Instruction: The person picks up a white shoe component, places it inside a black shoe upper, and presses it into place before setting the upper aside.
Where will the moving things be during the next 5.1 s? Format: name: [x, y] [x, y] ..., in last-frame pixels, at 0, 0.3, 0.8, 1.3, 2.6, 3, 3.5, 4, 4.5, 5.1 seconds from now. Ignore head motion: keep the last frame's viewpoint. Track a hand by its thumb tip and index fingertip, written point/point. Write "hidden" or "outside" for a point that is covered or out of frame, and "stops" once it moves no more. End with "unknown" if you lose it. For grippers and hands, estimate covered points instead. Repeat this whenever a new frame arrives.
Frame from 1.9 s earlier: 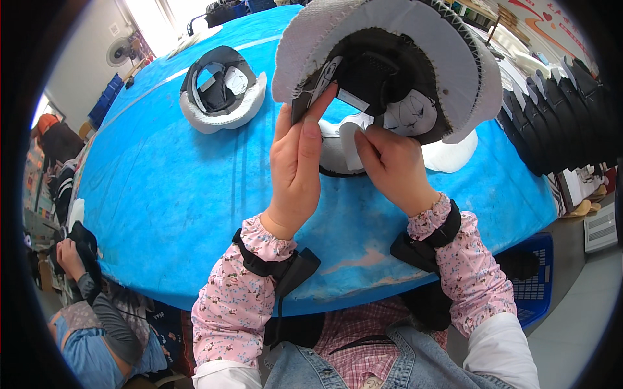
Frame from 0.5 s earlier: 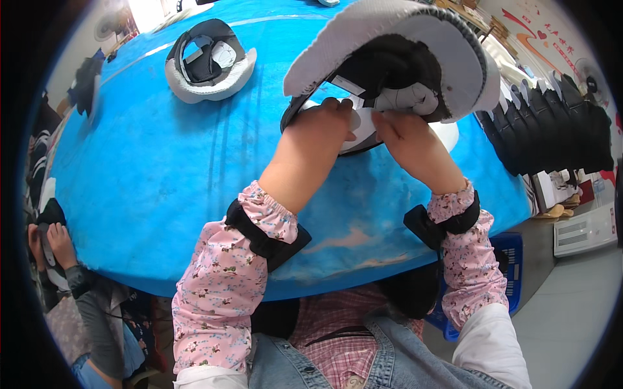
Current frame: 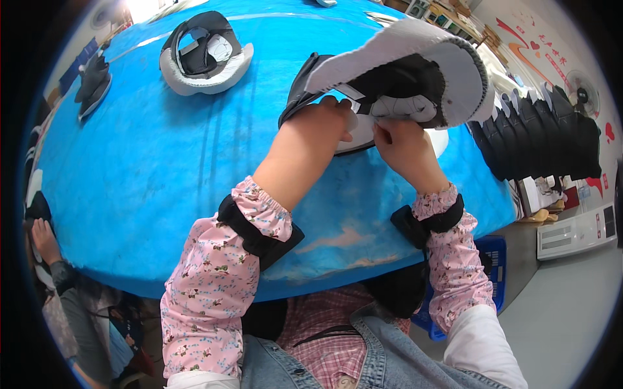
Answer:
black shoe upper with grey lining: [389, 86] [382, 81] [326, 60] [275, 95] [250, 101] [311, 71] [358, 157] [347, 164] [349, 180] [369, 174]
white heel insert: [360, 131] [357, 132] [345, 130] [332, 142] [290, 134] [352, 164] [363, 265] [355, 267] [360, 285] [364, 277]
left hand: [344, 132]/[346, 108] [339, 132]/[338, 110] [336, 131]/[335, 102] [302, 132]/[303, 119] [277, 133]/[263, 123] [324, 198]/[335, 181] [324, 271]/[334, 267] [322, 281]/[339, 277] [320, 295]/[335, 291] [319, 285]/[331, 281]
right hand: [378, 129]/[384, 133] [372, 139]/[388, 141] [357, 120]/[357, 117] [357, 129]/[357, 111] [320, 125]/[318, 123] [365, 141]/[369, 154] [389, 263]/[390, 258] [379, 266]/[374, 262] [388, 279]/[396, 276] [399, 268]/[402, 263]

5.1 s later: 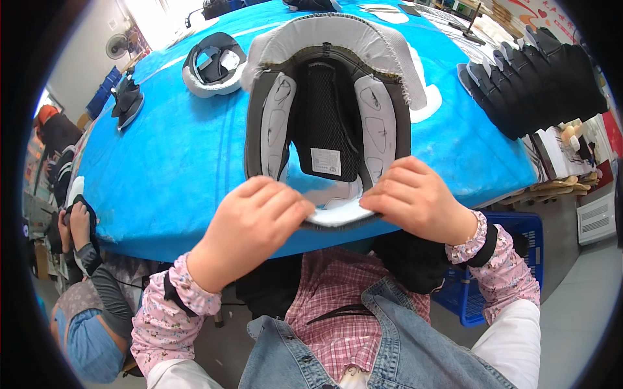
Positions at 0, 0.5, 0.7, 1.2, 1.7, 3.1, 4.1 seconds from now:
black shoe upper with grey lining: [328, 122] [309, 115] [295, 120] [335, 228] [345, 222] [352, 281] [337, 226]
white heel insert: [339, 214] [327, 222] hidden hidden hidden hidden hidden
left hand: [298, 221]/[305, 214] [291, 230]/[299, 219] [300, 198]/[298, 187] [262, 99]/[295, 190] [253, 123]/[292, 192] [255, 175]/[300, 262] [263, 190]/[282, 238]
right hand: [380, 210]/[378, 202] [342, 248]/[362, 229] [318, 191]/[344, 179] [358, 124]/[320, 162] [440, 121]/[393, 193] [408, 207]/[383, 248] [380, 187]/[383, 197]

